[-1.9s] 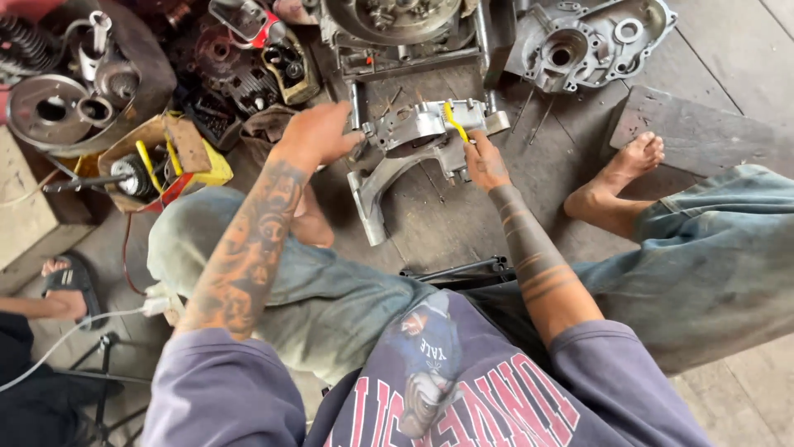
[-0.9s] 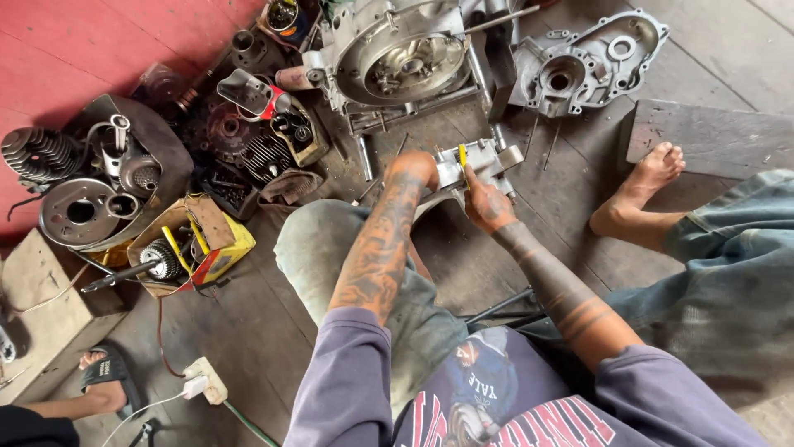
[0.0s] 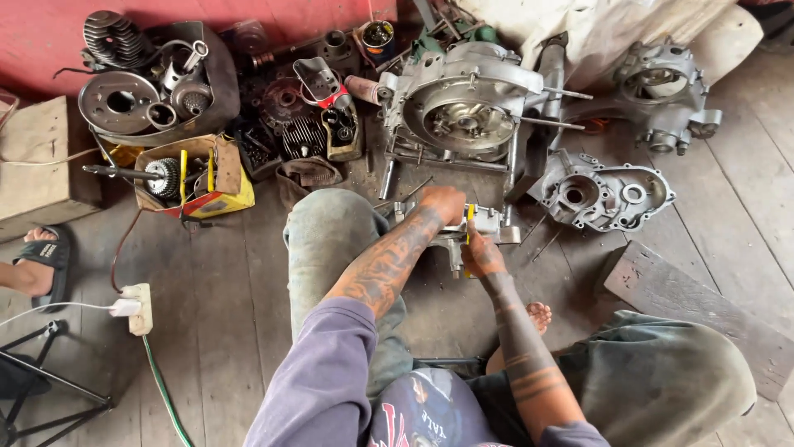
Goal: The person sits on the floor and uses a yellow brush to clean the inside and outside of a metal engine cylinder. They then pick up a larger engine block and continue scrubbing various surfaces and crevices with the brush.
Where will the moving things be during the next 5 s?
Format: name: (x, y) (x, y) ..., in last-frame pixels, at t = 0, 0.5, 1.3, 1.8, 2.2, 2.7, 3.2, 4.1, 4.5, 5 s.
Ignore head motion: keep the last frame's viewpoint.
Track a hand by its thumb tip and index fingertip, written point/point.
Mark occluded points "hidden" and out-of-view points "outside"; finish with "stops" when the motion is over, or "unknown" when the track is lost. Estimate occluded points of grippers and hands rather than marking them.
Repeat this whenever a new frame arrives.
silver engine crankcase half with arm: (452, 230) (456, 228) (464, 227) (467, 228) (469, 230) (463, 232) stops
left hand: (452, 217)/(452, 212) (436, 219)/(439, 205) (454, 237)/(442, 200) (460, 237)/(446, 194) (460, 239)/(448, 195) (455, 231)/(446, 195) (456, 238)/(445, 195) (454, 238)/(440, 195) (451, 236)/(442, 194) (450, 232)/(445, 194)

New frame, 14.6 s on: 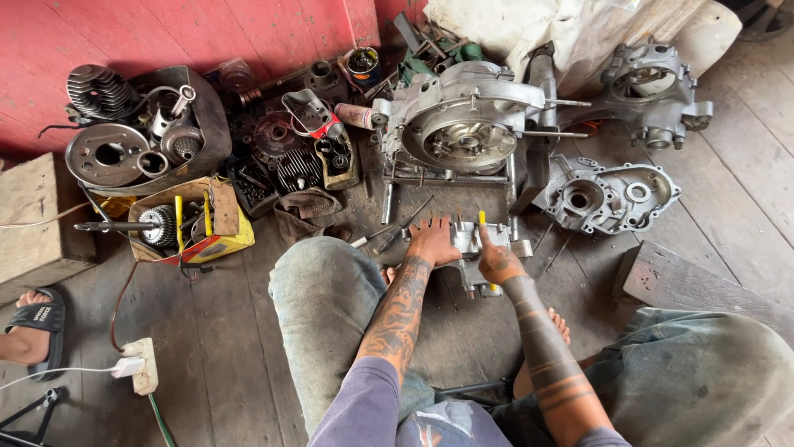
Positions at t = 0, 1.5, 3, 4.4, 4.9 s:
yellow cleaning brush: (485, 238) (485, 234) (492, 237) (501, 244) (506, 246)
right hand: (484, 261)/(481, 228) (478, 251)/(479, 228) (491, 258)/(487, 229) (498, 270)/(498, 239) (501, 264)/(499, 235)

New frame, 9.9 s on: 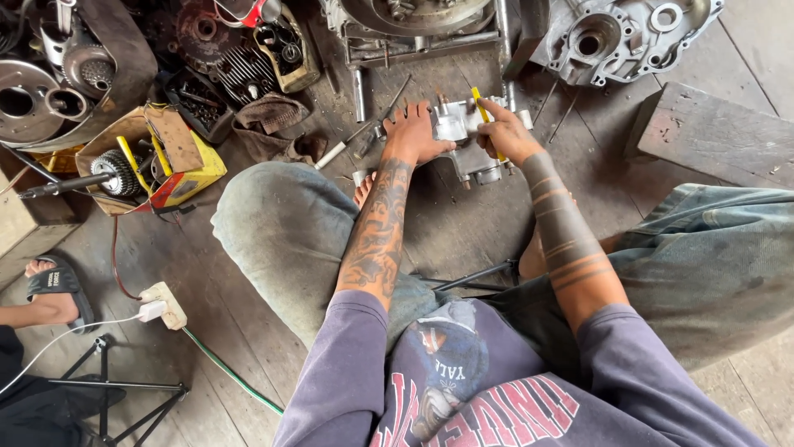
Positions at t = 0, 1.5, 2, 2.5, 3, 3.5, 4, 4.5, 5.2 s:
right hand: (482, 131)/(477, 105) (498, 114)/(498, 138) (491, 116)/(493, 140) (496, 118)/(494, 141) (490, 118)/(493, 139) (489, 118)/(493, 138) (485, 125)/(489, 145) (484, 122)/(487, 142) (488, 117)/(495, 135)

